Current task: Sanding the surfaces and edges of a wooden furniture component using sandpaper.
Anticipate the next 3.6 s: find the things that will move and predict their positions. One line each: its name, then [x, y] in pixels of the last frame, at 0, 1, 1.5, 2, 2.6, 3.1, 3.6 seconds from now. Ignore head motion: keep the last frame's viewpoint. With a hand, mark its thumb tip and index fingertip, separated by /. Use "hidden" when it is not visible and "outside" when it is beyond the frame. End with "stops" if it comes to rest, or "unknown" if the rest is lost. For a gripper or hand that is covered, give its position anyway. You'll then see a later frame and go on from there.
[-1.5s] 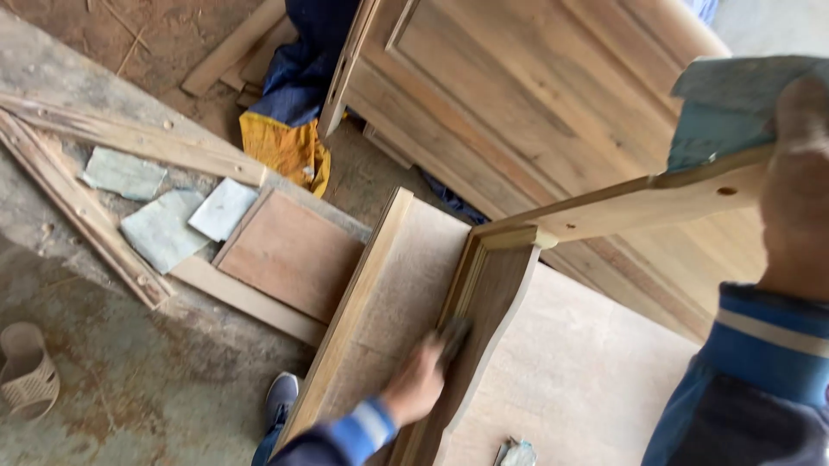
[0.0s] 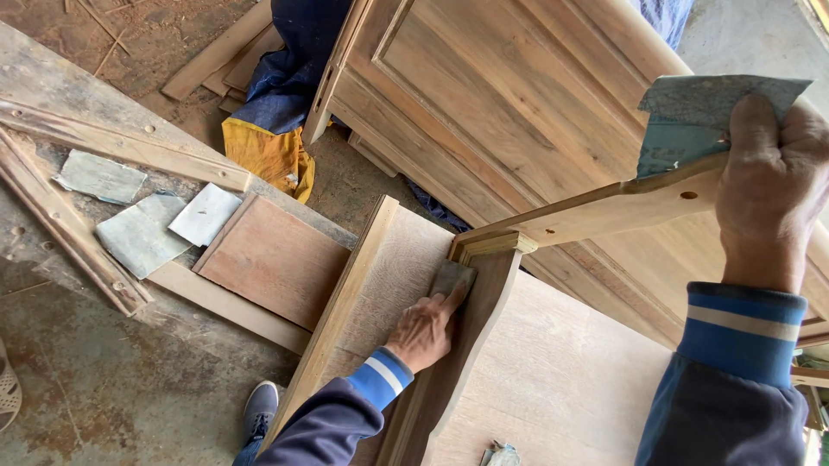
small dark gray sandpaper pad: [452, 281] [459, 256] hidden hidden hidden [450, 249] [448, 247]
left hand: [437, 319]/[454, 276] [446, 287]/[460, 256] [424, 333]/[446, 297] [426, 314]/[445, 282] [447, 282]/[457, 246] [443, 275]/[455, 261] [435, 292]/[455, 259]
right hand: [754, 102]/[728, 127] [769, 123]/[736, 125] [762, 128]/[732, 123] [761, 111]/[729, 107] [769, 114]/[740, 110] [765, 117]/[737, 114] [755, 132]/[727, 125]

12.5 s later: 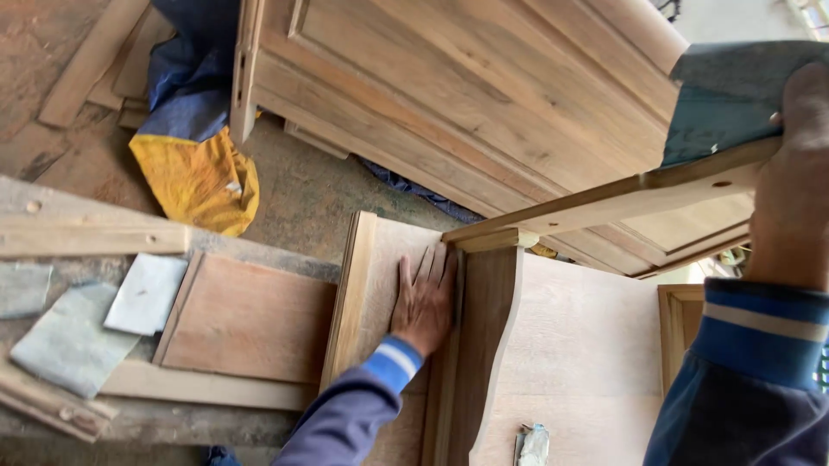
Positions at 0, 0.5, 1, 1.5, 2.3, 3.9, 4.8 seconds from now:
small dark gray sandpaper pad: hidden [468, 342] [448, 431] hidden hidden hidden hidden
blue-gray folded sandpaper sheet: hidden hidden outside [557, 319] [504, 329] [501, 291] [519, 280]
left hand: [441, 294]/[449, 254] [445, 367]/[462, 318] [448, 427]/[448, 392] [441, 417]/[429, 380] [450, 417]/[444, 381] unknown

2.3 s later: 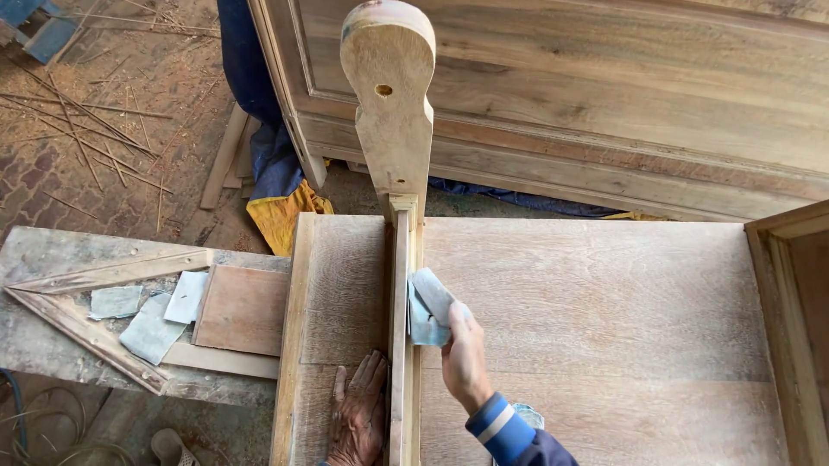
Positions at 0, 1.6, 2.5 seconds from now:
blue-gray folded sandpaper sheet: [431, 308] [410, 271] [415, 256]
right hand: [452, 306]/[440, 295] [407, 292]/[407, 273] [412, 297]/[409, 258]

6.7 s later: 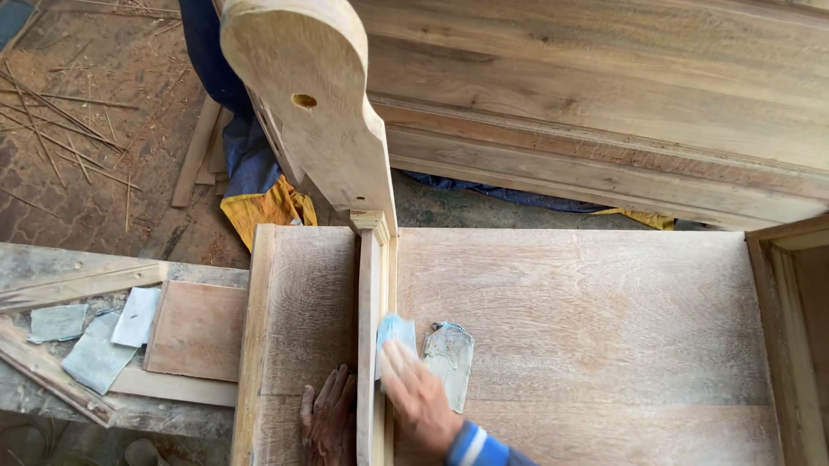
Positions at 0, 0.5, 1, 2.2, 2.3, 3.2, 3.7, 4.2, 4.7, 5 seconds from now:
blue-gray folded sandpaper sheet: [395, 339] [397, 314] [395, 300] [395, 272] [391, 321] [402, 325] [406, 320] [403, 306] [400, 263] [402, 268]
right hand: [399, 377]/[382, 349] [399, 339]/[382, 311] [394, 333]/[378, 305] [411, 320]/[380, 280] [412, 354]/[378, 313] [407, 350]/[386, 322] [407, 335]/[386, 311] [407, 331]/[387, 311] [402, 299]/[385, 273] [399, 302]/[384, 284]

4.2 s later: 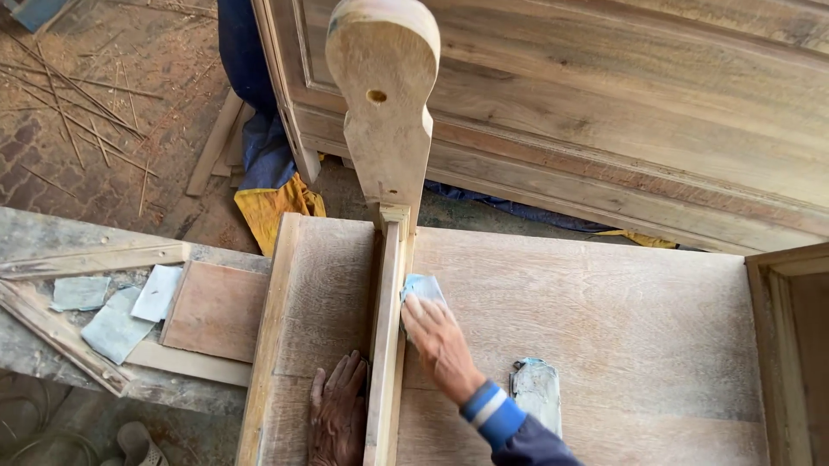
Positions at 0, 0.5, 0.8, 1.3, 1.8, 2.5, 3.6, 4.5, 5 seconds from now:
blue-gray folded sandpaper sheet: [422, 295] [421, 254] [424, 259] [423, 247] [452, 323] [424, 341] [413, 265] [415, 302] [413, 342]
right hand: [425, 319]/[407, 298] [421, 288]/[407, 262] [418, 291]/[406, 272] [422, 280]/[404, 259] [449, 338]/[464, 312] [413, 345]/[440, 323] [418, 298]/[420, 292] [412, 324]/[409, 304] [414, 355]/[406, 338]

